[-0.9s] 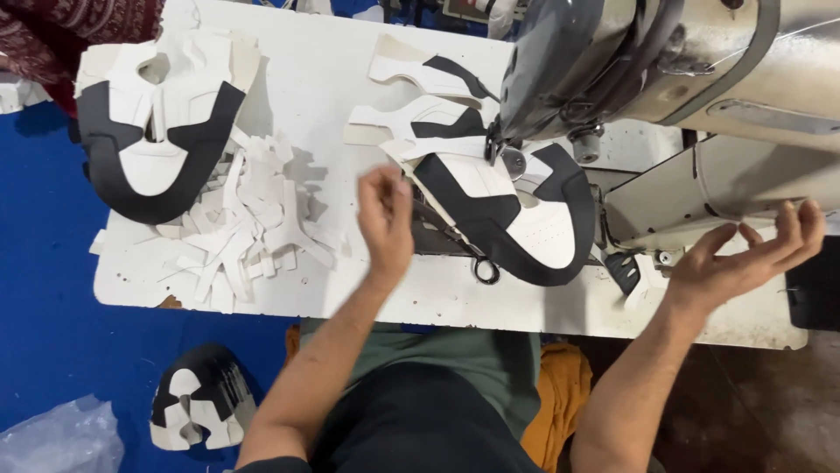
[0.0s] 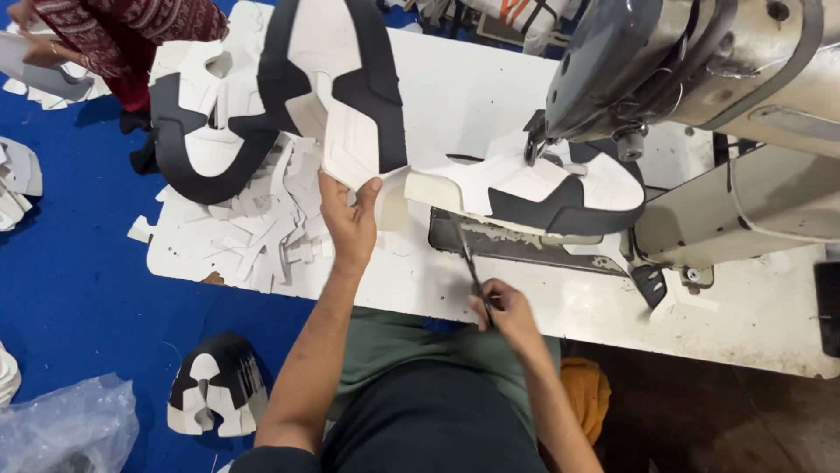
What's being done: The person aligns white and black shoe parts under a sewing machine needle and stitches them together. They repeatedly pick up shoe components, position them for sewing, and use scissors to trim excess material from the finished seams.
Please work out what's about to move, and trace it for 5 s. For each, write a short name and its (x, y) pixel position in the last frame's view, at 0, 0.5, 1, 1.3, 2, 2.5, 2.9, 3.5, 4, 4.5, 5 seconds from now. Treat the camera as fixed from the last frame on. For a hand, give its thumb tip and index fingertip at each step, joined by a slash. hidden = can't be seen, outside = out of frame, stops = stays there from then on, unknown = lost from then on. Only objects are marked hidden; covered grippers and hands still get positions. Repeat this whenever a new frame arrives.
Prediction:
black and white shoe upper: (335, 92) (328, 114) (312, 49) (546, 30) stops
black and white shoe upper: (538, 192) (538, 192) (538, 192) (554, 181) (525, 166) (518, 150) (517, 146) (532, 153) stops
black-handled scissors: (475, 279) (435, 274) (466, 262) (504, 250) stops
left hand: (377, 179)/(346, 153) (373, 196)/(347, 177) (377, 106)/(362, 85) (497, 184)/(484, 172) (517, 216)/(504, 179) (520, 189)/(504, 152) (525, 172)/(509, 133) (527, 164)/(518, 120) (531, 179)/(524, 164) (507, 186)/(509, 190) (517, 156)/(515, 174)
right hand: (473, 299)/(481, 296) (420, 283)/(447, 276) (460, 278)/(479, 270) (544, 248)/(564, 229) (545, 211)/(553, 182) (549, 183)/(557, 157) (553, 165)/(553, 146) (554, 162)/(558, 150) (552, 170)/(564, 161) (551, 172)/(557, 164) (547, 171)/(560, 157)

